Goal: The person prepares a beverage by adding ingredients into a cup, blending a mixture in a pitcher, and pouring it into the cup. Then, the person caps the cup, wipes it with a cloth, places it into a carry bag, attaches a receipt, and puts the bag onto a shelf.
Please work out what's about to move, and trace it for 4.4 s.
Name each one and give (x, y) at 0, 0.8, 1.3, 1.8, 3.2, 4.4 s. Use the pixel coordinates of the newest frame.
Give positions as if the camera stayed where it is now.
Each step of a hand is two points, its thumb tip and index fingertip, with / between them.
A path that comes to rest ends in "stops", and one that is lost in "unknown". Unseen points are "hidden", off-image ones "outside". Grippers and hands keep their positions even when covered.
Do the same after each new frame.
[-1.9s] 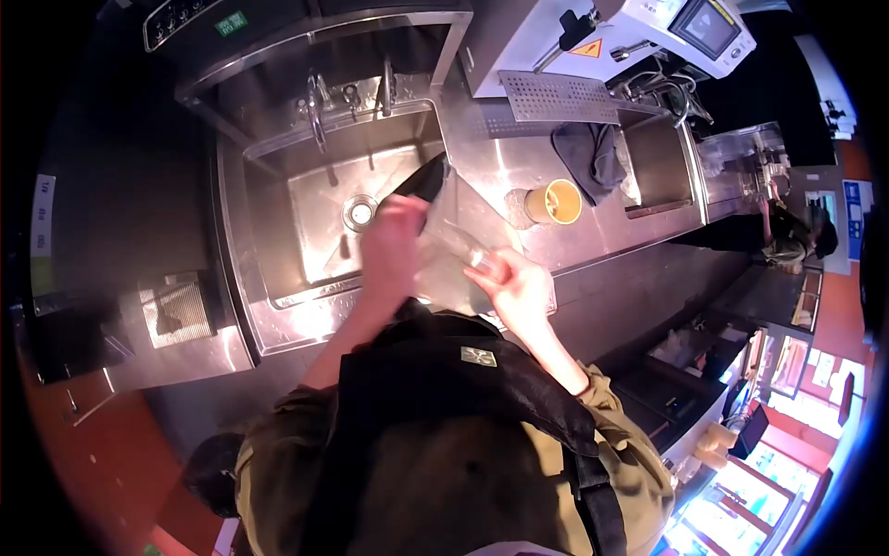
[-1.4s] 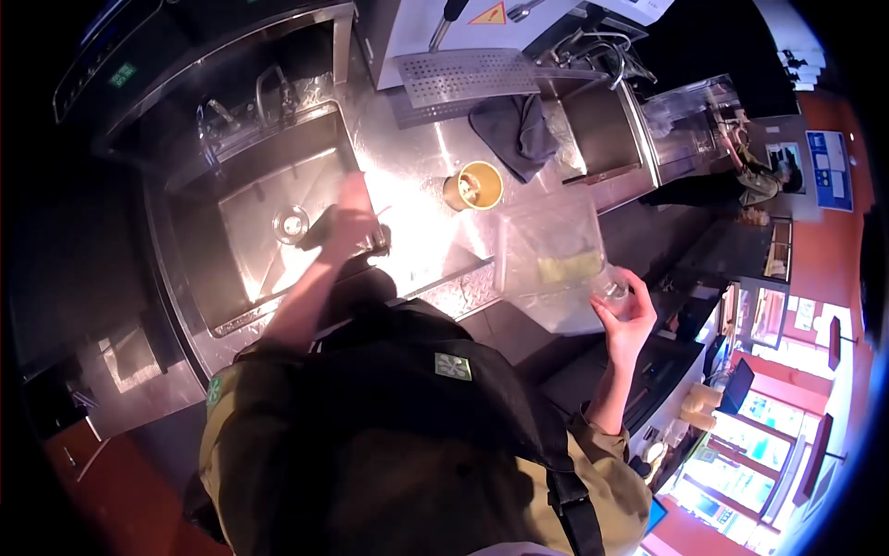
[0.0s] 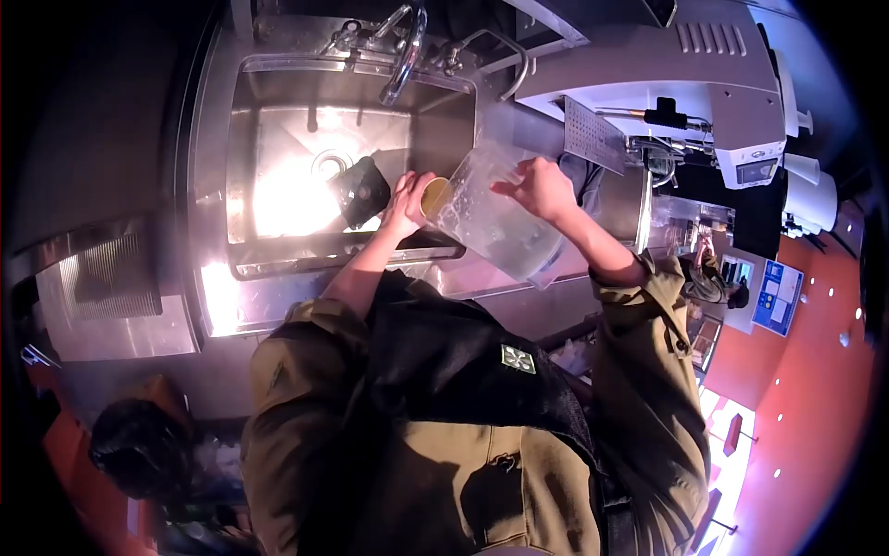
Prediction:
clear blender pitcher: (500, 215) (496, 227) (486, 221) (490, 214) (486, 216) (577, 220)
yellow paper cup: (435, 200) (448, 204) (447, 202) (446, 198) (446, 200) (512, 200)
left hand: (434, 207)/(434, 178) (448, 214)/(438, 180) (444, 213)/(435, 179) (441, 211)/(431, 176) (436, 209)/(430, 177) (516, 220)/(509, 171)
right hand: (494, 190)/(518, 179) (496, 210)/(531, 203) (493, 231)/(510, 200) (500, 233)/(512, 201) (488, 211)/(524, 204) (592, 238)/(605, 203)

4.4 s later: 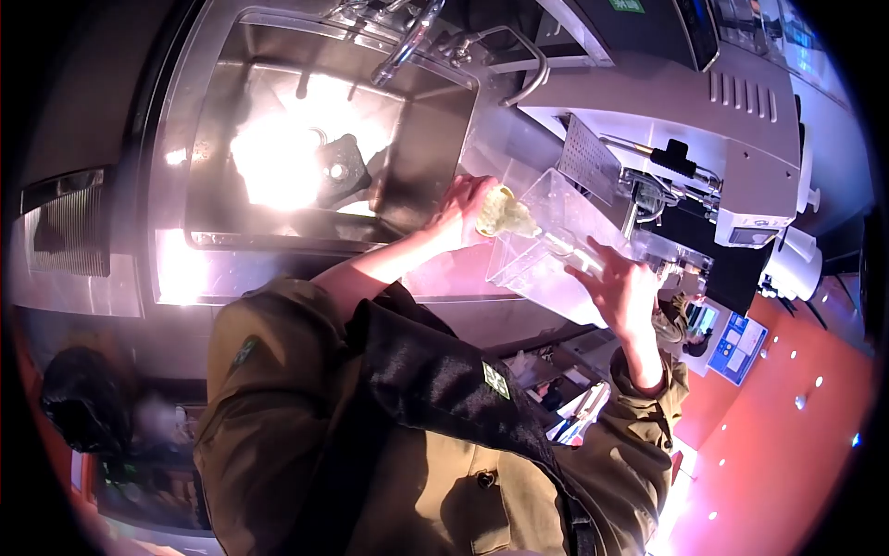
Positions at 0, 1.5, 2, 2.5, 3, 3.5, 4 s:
clear blender pitcher: (558, 250) (557, 313) (574, 324) (569, 310) (567, 304) (563, 322) (482, 241)
yellow paper cup: (492, 210) (495, 249) (494, 259) (500, 262) (501, 260) (496, 264) (299, 288)
left hand: (492, 234)/(496, 181) (496, 268)/(506, 224) (491, 276)/(506, 236) (502, 277)/(510, 238) (502, 277)/(510, 236) (492, 283)/(503, 238) (338, 311)/(269, 270)
right hand: (571, 272)/(593, 238) (560, 335)/(585, 307) (574, 355)/(596, 323) (571, 335)/(593, 301) (569, 328)/(592, 295) (570, 352)/(597, 322) (586, 301)/(573, 260)

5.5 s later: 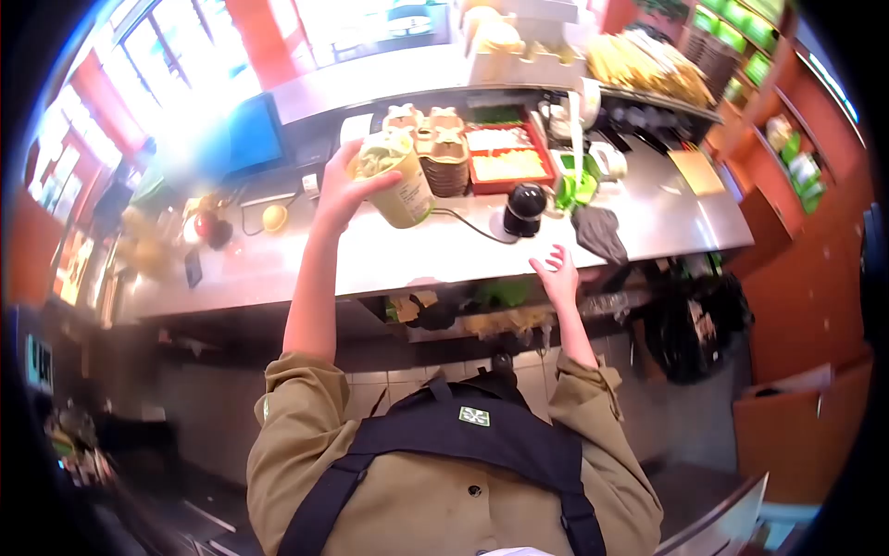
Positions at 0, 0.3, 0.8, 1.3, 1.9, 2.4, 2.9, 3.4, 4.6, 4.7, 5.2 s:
yellow paper cup: (396, 178) (404, 160) (407, 178) (353, 179) (324, 236) stops
black barcode scanner: (524, 211) (522, 193) (490, 203) (403, 212) hidden hidden (469, 212) (480, 204) (311, 97) (306, 99) (334, 149)
white paper receipt: (356, 131) (356, 131) (356, 131) (356, 131) (356, 131) (347, 133) (479, 195) (465, 143) (518, 125) stops
dark gray cloth: (599, 234) (599, 234) (599, 234) (599, 234) (599, 234) (599, 234) (599, 234) hidden (590, 229) (594, 234) (436, 224)
left hand: (399, 176)/(382, 143) (419, 157)/(389, 132) (422, 184)/(393, 155) (360, 186)/(343, 159) (328, 244)/(311, 218) (332, 264)/(301, 256) (393, 264)/(375, 258) (505, 200)/(447, 188) (322, 89)/(280, 85) (315, 92)/(277, 84) (335, 132)/(299, 125)
right hand: (530, 260)/(555, 244) (509, 198)/(533, 170) (492, 216)/(492, 180) (404, 215)/(407, 184) (357, 152)/(377, 125) (348, 146)/(351, 143) (471, 184)/(466, 179) (487, 151)/(483, 144) (584, 228)/(594, 204) (589, 237)/(598, 220) (416, 230)/(415, 204)

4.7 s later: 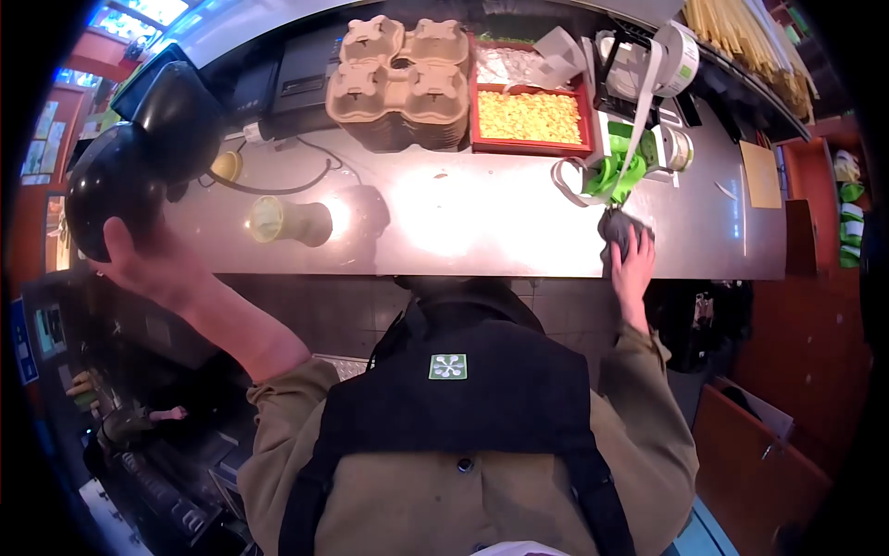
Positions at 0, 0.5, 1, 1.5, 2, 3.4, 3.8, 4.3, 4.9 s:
yellow paper cup: (275, 220) (275, 220) (275, 220) (275, 220) (266, 236) (378, 184) (378, 184) (378, 184) (386, 176)
black barcode scanner: (139, 164) (222, 188) (562, 181) (546, 175) stops
dark gray cloth: (621, 234) (413, 194) (520, 282) (389, 223) (319, 196) (251, 273) (213, 243) (217, 239) (223, 244)
yellow dome lid: (225, 165) (225, 165) (225, 165) (225, 165) (225, 165) (225, 165) (223, 173) (178, 182) (417, 165)
left hand: (118, 213)/(82, 199) (187, 233)/(155, 192) (585, 201)/(547, 143) (277, 242)/(211, 220) (274, 242)/(222, 227) (246, 266)/(251, 258) (228, 227)/(209, 231) (227, 236)/(211, 239) (374, 212)/(343, 165)
right hand: (613, 245)/(633, 227) (385, 206)/(383, 172) (516, 301)/(502, 272) (374, 238)/(363, 205) (306, 207)/(297, 178) (264, 296)/(239, 266) (221, 184)/(196, 169) (164, 202)/(155, 176) (398, 195)/(418, 146)

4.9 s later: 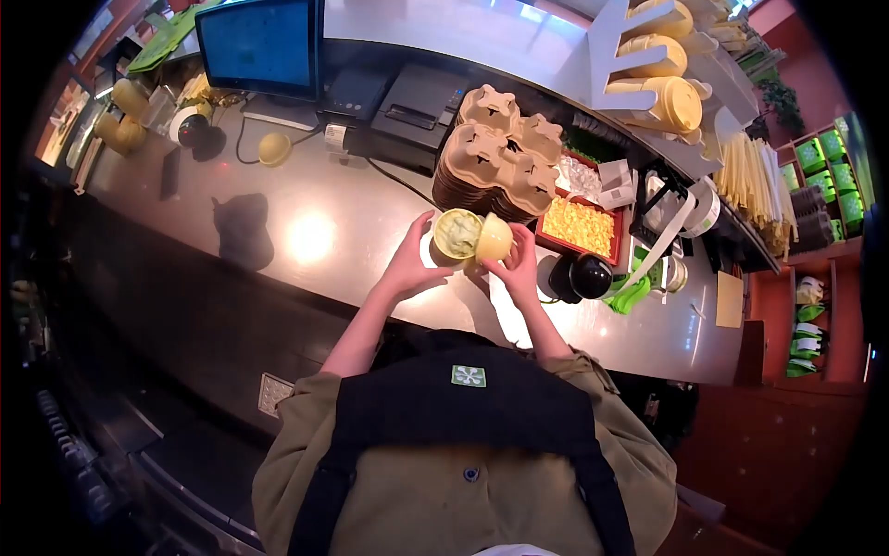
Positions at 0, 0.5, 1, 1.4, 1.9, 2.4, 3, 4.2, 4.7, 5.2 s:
yellow paper cup: (456, 236) (456, 254) (456, 258) (467, 256) (468, 260) (470, 261) stops
yellow dome lid: (493, 239) (465, 242) (464, 247) (472, 247) (470, 248) (472, 249) (483, 254) stops
green carry bag: hidden hidden hidden hidden hidden hidden hidden (515, 360) (537, 456) (518, 443)
left hand: (449, 268)/(433, 213) (472, 274)/(455, 228) (473, 282)/(451, 224) (484, 281)/(475, 207) (490, 273)/(476, 212) (490, 279)/(474, 213) (430, 303)/(417, 275) (382, 429)/(368, 414) (502, 386)/(523, 391) (515, 399)/(514, 404)
right hand: (483, 262)/(510, 226) (467, 260)/(481, 217) (464, 273)/(463, 226) (502, 262)/(508, 226) (489, 255)/(490, 241) (502, 268)/(504, 252) (520, 353)/(523, 351) (530, 353)/(537, 346) (552, 492)/(564, 491) (557, 437)/(562, 437)

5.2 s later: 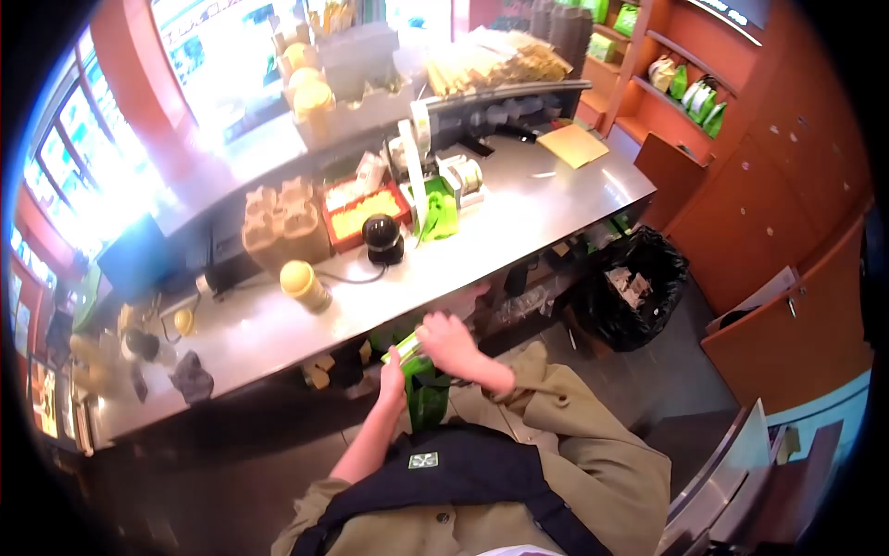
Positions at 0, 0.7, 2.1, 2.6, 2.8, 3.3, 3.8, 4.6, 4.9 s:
yellow paper cup: (307, 288) (307, 288) (299, 293) (286, 285) (252, 277) hidden hidden (266, 242) hidden
yellow dome lid: (297, 278) (297, 278) (289, 281) (291, 258) (257, 234) hidden hidden (261, 235) hidden
green carry bag: (422, 378) (398, 370) (264, 422) (256, 417) (265, 357) (293, 271) (289, 263) (278, 241) (282, 239)
left hand: (391, 348)/(410, 358) (417, 386)/(418, 399) (261, 447)/(246, 427) (255, 399)/(237, 385) (250, 343)/(236, 318) (270, 263)/(259, 237) (248, 254)/(243, 233) (262, 263)/(236, 243) (255, 254)/(237, 244)
right hand: (426, 341)/(429, 338) (414, 382)/(412, 375) (290, 300)/(262, 278) (288, 283)/(272, 257) (262, 270)/(232, 243) (305, 265)/(300, 254) (311, 283)/(306, 277) (416, 43)/(420, 41) (435, 89)/(439, 83)

